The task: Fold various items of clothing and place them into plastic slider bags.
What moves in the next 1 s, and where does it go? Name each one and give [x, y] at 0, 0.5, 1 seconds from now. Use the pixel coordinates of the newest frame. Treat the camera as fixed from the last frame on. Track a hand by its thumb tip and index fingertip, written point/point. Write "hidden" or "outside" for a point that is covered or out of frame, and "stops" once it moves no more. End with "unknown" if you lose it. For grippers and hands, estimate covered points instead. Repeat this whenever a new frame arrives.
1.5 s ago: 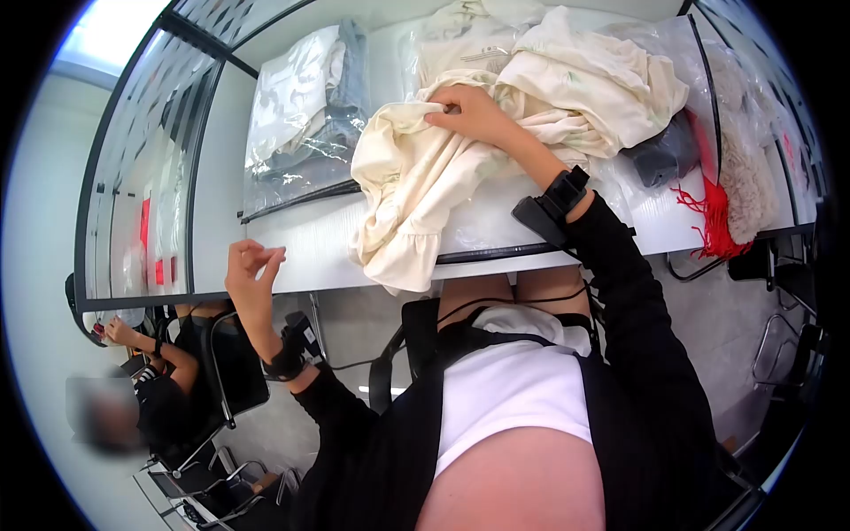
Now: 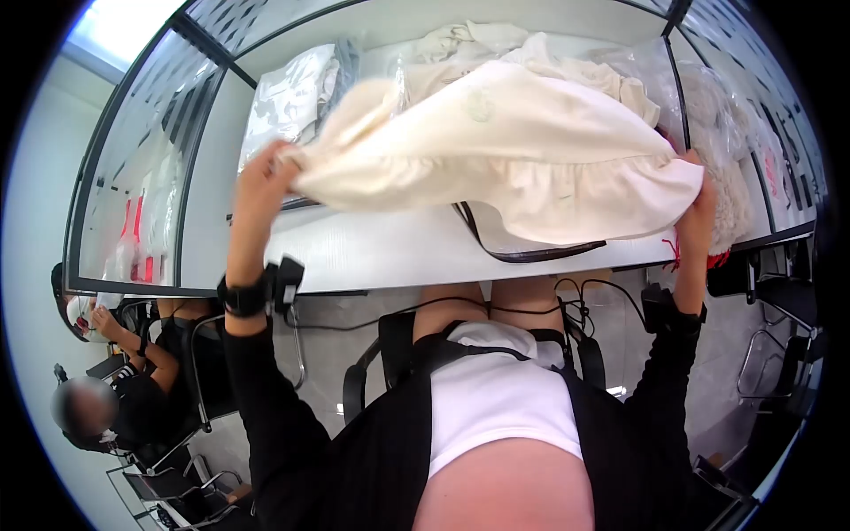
cream ruffled dress: [511, 139] [529, 169] [506, 117]
left hand: [305, 165]/[312, 155] [380, 224]/[396, 181] [274, 54]/[284, 46]
right hand: [660, 179]/[659, 166] [634, 224]/[641, 187] [681, 88]/[678, 71]

